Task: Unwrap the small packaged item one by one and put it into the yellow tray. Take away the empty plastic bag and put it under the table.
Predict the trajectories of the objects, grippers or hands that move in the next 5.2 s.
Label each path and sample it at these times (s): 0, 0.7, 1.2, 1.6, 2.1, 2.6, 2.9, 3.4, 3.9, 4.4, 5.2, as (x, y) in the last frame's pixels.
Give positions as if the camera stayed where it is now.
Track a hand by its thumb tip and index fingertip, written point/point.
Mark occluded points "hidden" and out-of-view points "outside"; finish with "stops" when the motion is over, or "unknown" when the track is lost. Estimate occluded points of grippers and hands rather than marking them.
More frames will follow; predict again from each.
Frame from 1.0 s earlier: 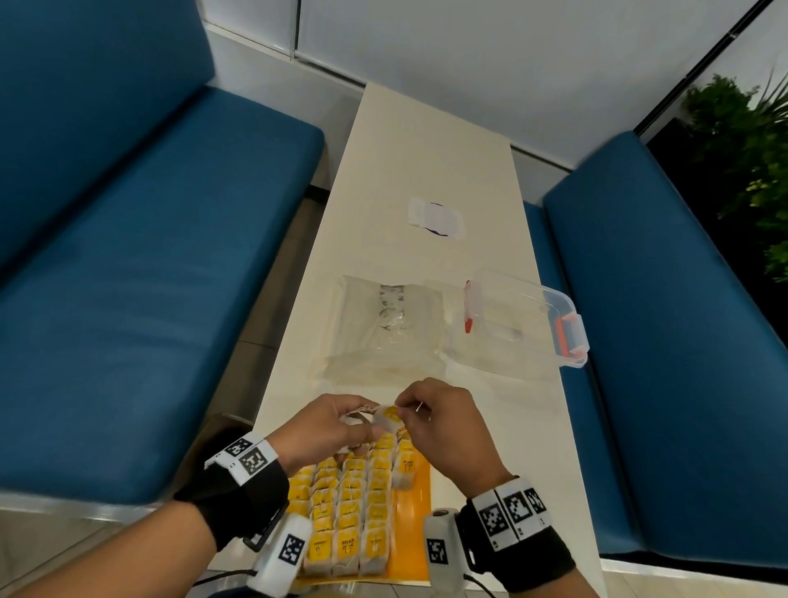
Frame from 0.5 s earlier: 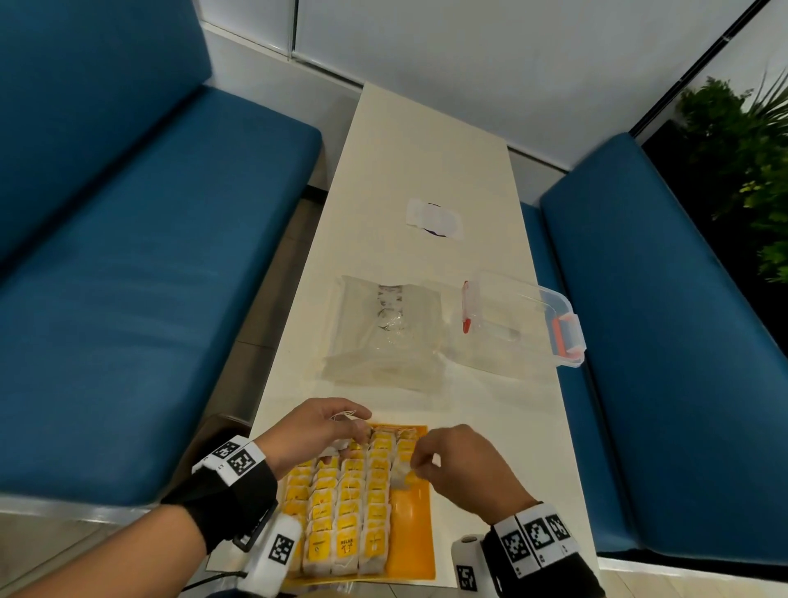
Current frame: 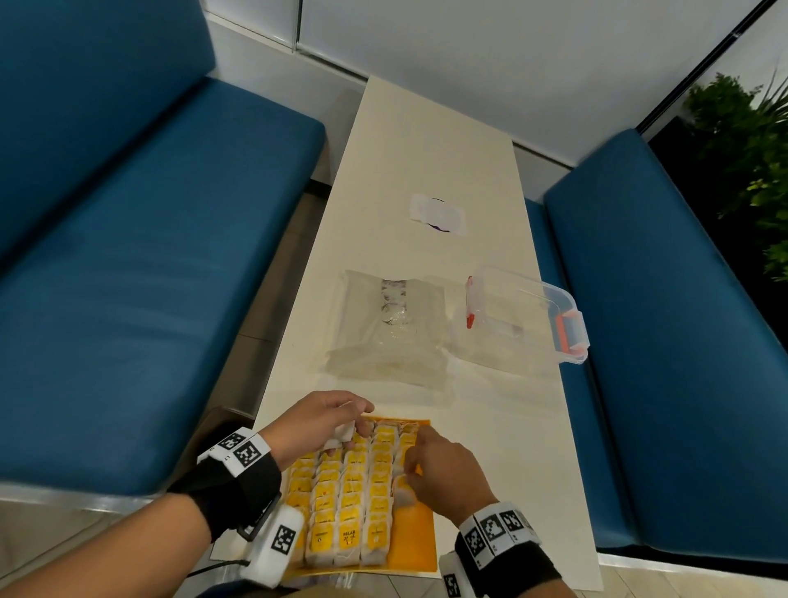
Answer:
small tea bag with yellow label: hidden (350, 430) (375, 410) (369, 422) (402, 451) (401, 513) hidden hidden hidden (403, 499) (403, 499)
small tea bag with yellow label: hidden hidden (342, 435) (339, 432) (329, 440) (331, 442) (329, 443) (342, 434) (345, 434) (380, 410) (400, 445)
left hand: (363, 400)/(374, 410) (355, 360)/(382, 403) (385, 401)/(383, 417) (373, 409)/(377, 422) (355, 416)/(369, 410) (359, 415)/(369, 414) (359, 397)/(369, 414) (358, 357)/(385, 407) (360, 352)/(381, 380) (380, 397)/(387, 393) (336, 389)/(337, 379)
right hand: (409, 468)/(408, 469) (360, 429)/(355, 402) (381, 406)/(385, 400) (389, 413)/(381, 408) (420, 439)/(409, 438) (413, 484)/(407, 485) (410, 471)/(403, 467) (357, 422)/(340, 411) (359, 434)/(345, 417) (382, 408)/(379, 401) (415, 438)/(405, 440)

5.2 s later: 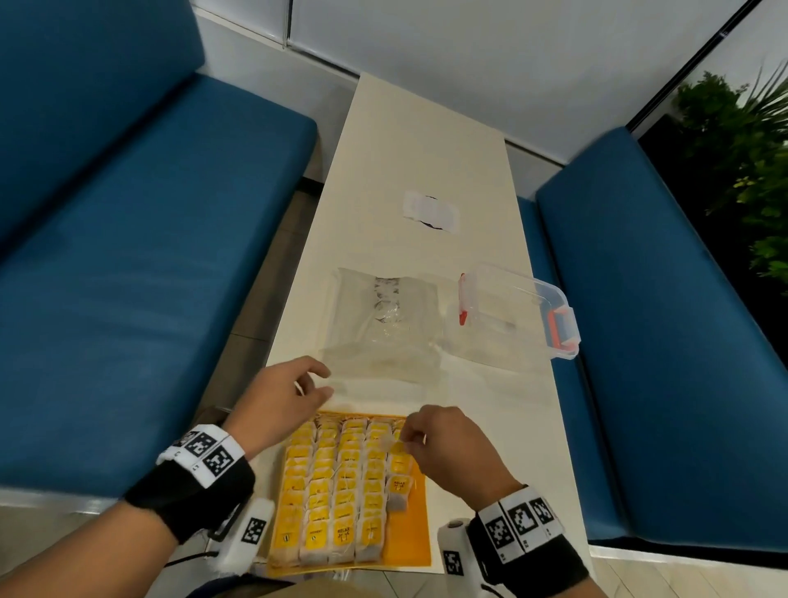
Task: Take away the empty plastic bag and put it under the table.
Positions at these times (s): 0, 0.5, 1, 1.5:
yellow tray: (352, 491) (352, 491) (352, 491) (390, 480)
small tea bag with yellow label: (394, 441) (403, 477) (413, 517) (413, 517)
left hand: (330, 387)/(331, 376) (293, 408)/(299, 405) (291, 415)/(291, 404) (334, 451)/(333, 406)
right hand: (409, 435)/(399, 437) (414, 505)/(409, 508) (410, 467)/(407, 451) (459, 464)/(455, 454)

